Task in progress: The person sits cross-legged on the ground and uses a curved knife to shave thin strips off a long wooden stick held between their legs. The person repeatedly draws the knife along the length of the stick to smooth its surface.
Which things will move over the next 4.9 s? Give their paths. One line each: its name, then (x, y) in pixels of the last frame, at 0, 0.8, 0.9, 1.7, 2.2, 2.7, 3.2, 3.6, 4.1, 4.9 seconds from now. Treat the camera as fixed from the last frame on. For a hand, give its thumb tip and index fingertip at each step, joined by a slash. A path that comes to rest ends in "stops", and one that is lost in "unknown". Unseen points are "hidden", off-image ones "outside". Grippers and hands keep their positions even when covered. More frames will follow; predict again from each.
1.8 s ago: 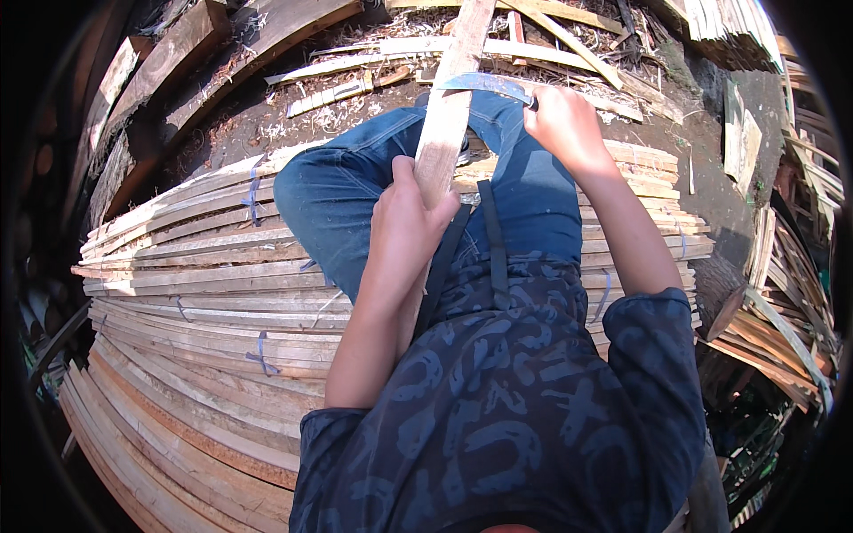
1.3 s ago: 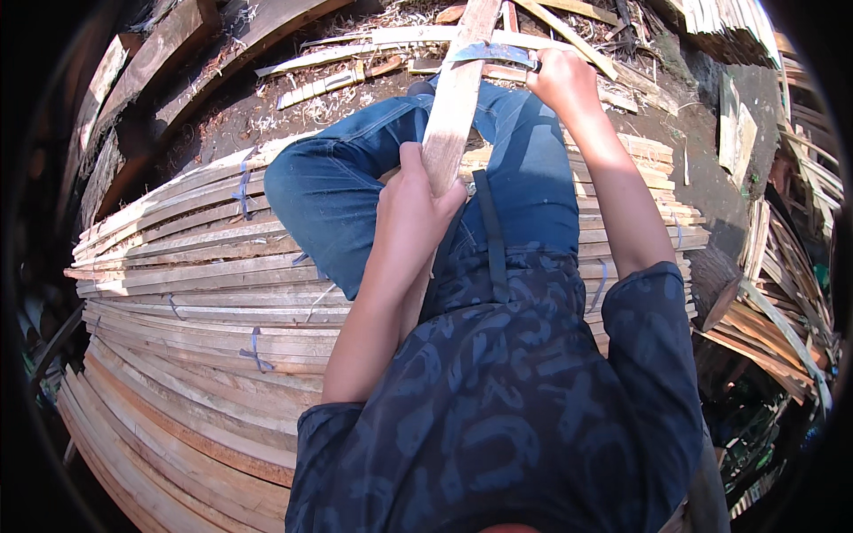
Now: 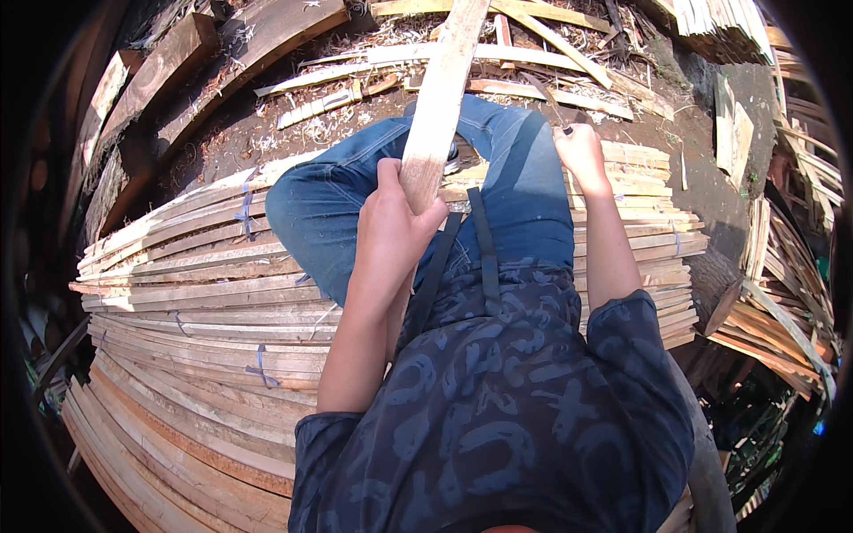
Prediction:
long flat wooden stick: (424, 160) (409, 225) (408, 225) (358, 233) (350, 235) (347, 242) (346, 248) (348, 241) (348, 237) (343, 227)
curved knife: (552, 104) (529, 126) (529, 125) (494, 147) (440, 173) (418, 154) (465, 78) (472, 98) (432, 94) (448, 71)
left hand: (439, 198)/(403, 172) (418, 249)/(423, 247) (417, 248)/(420, 245) (330, 263)/(317, 265) (331, 258)/(326, 285) (334, 258)/(333, 283) (335, 256)/(331, 280) (334, 254)/(332, 279) (335, 248)/(328, 276) (326, 247)/(326, 276)
right hand: (557, 129)/(564, 138) (527, 168)/(529, 165) (527, 166)/(530, 163) (498, 180)/(500, 176) (457, 197)/(466, 189) (437, 178)/(456, 171) (471, 106)/(490, 110) (484, 124)/(495, 124) (441, 115)/(462, 114) (447, 79)/(442, 69)

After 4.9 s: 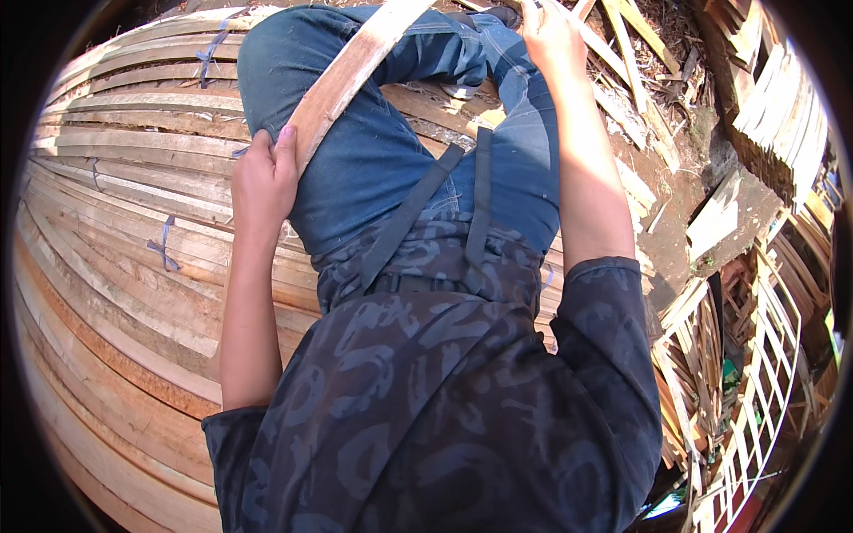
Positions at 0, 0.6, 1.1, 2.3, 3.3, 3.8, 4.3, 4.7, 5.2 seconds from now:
long flat wooden stick: (320, 107) (318, 107) (325, 107) (322, 103) (336, 100) (328, 99) (327, 98) (336, 90) (337, 87)
curved knife: (536, 4) (506, 23) outside (572, 23) (611, 37) (587, 53) (633, 45) (583, 47) (664, 69)
left hand: (290, 124)/(274, 159) (286, 123)/(271, 157) (294, 123)/(273, 153) (271, 131)/(261, 178) (269, 123)/(250, 175) stops
right hand: (530, 10)/outside (506, 41)/(519, 44) (569, 1)/(575, 11) (570, 49)/(577, 66) (613, 60)/(619, 75) (591, 78)/(594, 89) (630, 61)/(633, 70) (590, 79)/(594, 88) (653, 89)/(654, 90)

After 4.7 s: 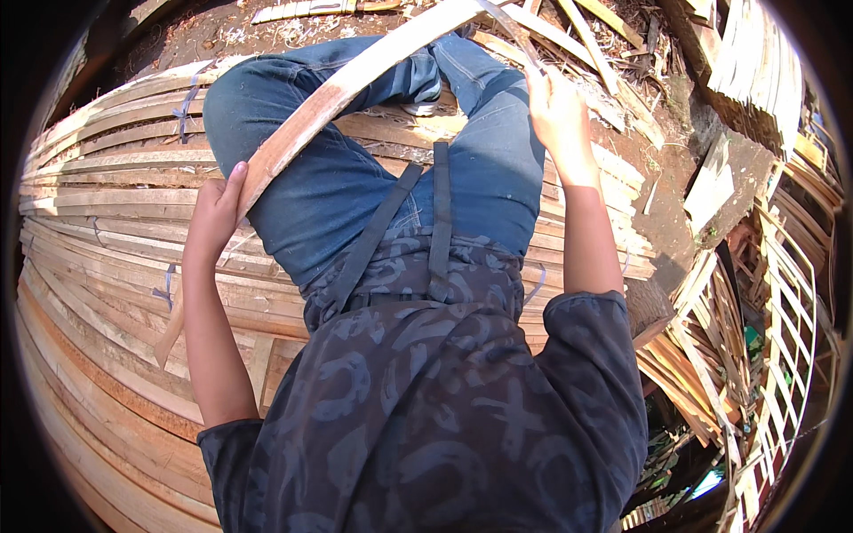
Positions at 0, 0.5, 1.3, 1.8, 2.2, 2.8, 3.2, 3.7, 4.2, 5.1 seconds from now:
long flat wooden stick: (296, 131) (296, 127) (310, 126) (318, 151) (308, 138) (309, 118) (299, 132) (287, 152) (285, 157) (292, 144)
curved knife: (521, 40) (614, 43) (634, 36) (596, 44) (544, 30) (485, 65) (513, 70) (418, 90) (411, 85) (496, 47)
left hand: (238, 163)/(231, 212) (240, 165)/(232, 216) (242, 170)/(235, 216) (236, 200)/(230, 236) (222, 224)/(206, 220) (290, 173)/(264, 158) (294, 166)/(263, 150) (286, 176)/(256, 174) (289, 174)/(263, 171) (296, 160)/(271, 163)
right hand: (534, 70)/(542, 78) (607, 66)/(610, 67) (627, 49)/(626, 66) (553, 46)/(538, 54) (462, 42)/(481, 54) (470, 84)/(457, 103) (500, 98)/(508, 122) (430, 117)/(445, 129) (422, 109)/(447, 114) (504, 77)/(521, 94)

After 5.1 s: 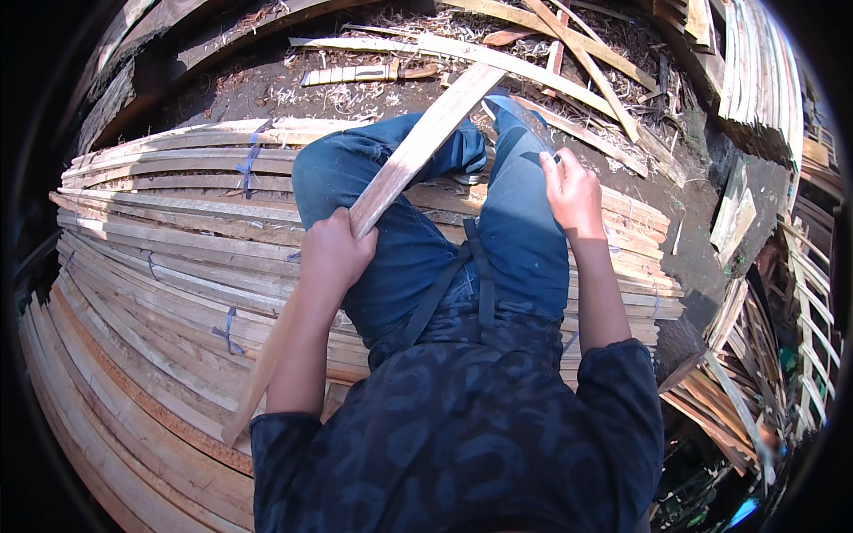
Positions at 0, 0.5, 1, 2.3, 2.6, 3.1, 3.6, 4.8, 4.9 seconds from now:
curved knife: (533, 128) (493, 118) (481, 160) (558, 102) (514, 138) (472, 147) (480, 132) (475, 131) (466, 147)
left hand: (370, 228)/(345, 227) (366, 228)/(343, 226) (366, 226)/(344, 225) (371, 227)/(344, 228) (372, 226)/(345, 227) (375, 216)/(346, 225) stops
right hand: (542, 156)/(555, 168) (511, 139)/(525, 149) (495, 182)/(512, 191) (553, 122)/(564, 134) (527, 164)/(542, 174) (485, 165)/(505, 169) (493, 154)/(514, 157) (489, 156)/(508, 160) (479, 168)/(500, 170)

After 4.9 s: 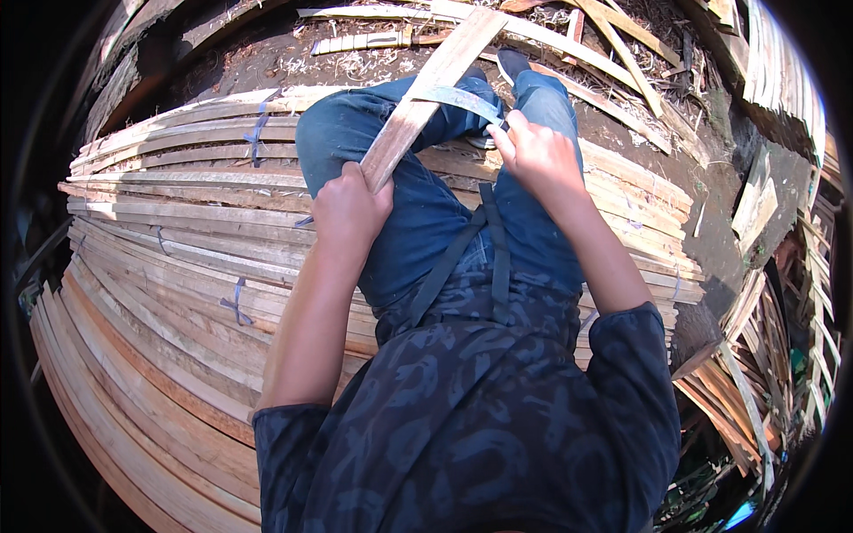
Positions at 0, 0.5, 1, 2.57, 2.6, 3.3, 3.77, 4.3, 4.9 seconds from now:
curved knife: (478, 107) (519, 57) (493, 85) (547, 42) (531, 56) (487, 86) (470, 105) (482, 92) (464, 102)
right hand: (493, 128)/(515, 131) (524, 91)/(544, 99) (512, 106)/(533, 111) (554, 65)/(569, 76) (547, 71)/(563, 80) (504, 102)/(524, 103) (487, 132)/(511, 131) (501, 113)/(522, 117) (482, 128)/(507, 126)

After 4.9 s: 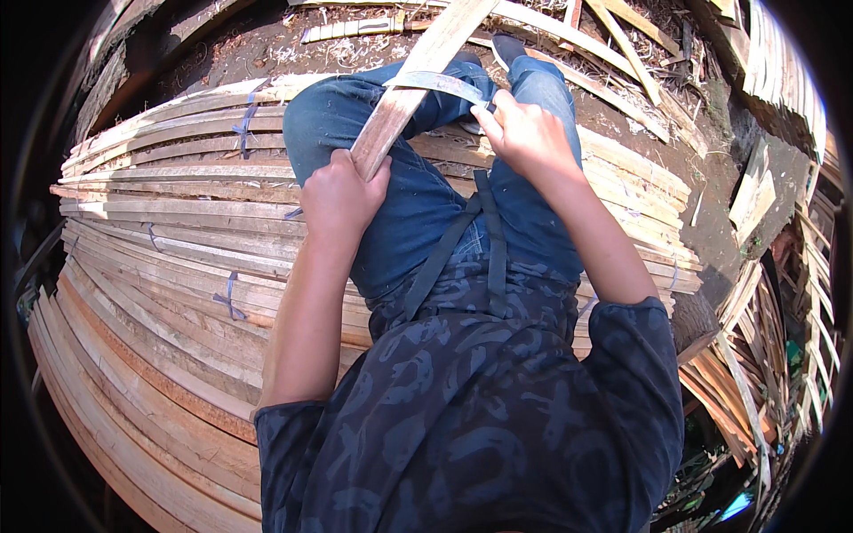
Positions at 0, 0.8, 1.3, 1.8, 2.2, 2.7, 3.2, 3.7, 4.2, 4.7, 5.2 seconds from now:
long flat wooden stick: (369, 152) (352, 170) (354, 169) (358, 166) (363, 162) (362, 165) (359, 163) (349, 164) stops
curved knife: (458, 88) (485, 84) (433, 131) (489, 51) (463, 83) (491, 47) (527, 40) (474, 74) (466, 78) (500, 47) (495, 56)
left hand: (384, 161)/(347, 174) (359, 190)/(331, 185) (361, 190)/(334, 181) (364, 186)/(339, 177) (368, 183)/(341, 175) (367, 184)/(341, 173) (365, 184)/(341, 174) (354, 186)/(335, 174) (345, 187)/(335, 174) (349, 186)/(339, 172) (349, 185)/(339, 168)
right hand: (477, 114)/(504, 112) (499, 134)/(504, 109) (468, 155)/(471, 128) (501, 100)/(505, 81) (489, 120)/(492, 99) (511, 92)/(515, 73) (536, 83)/(542, 68) (503, 110)/(506, 85) (496, 107)/(500, 83) (518, 87)/(524, 64) (518, 95)/(524, 70)

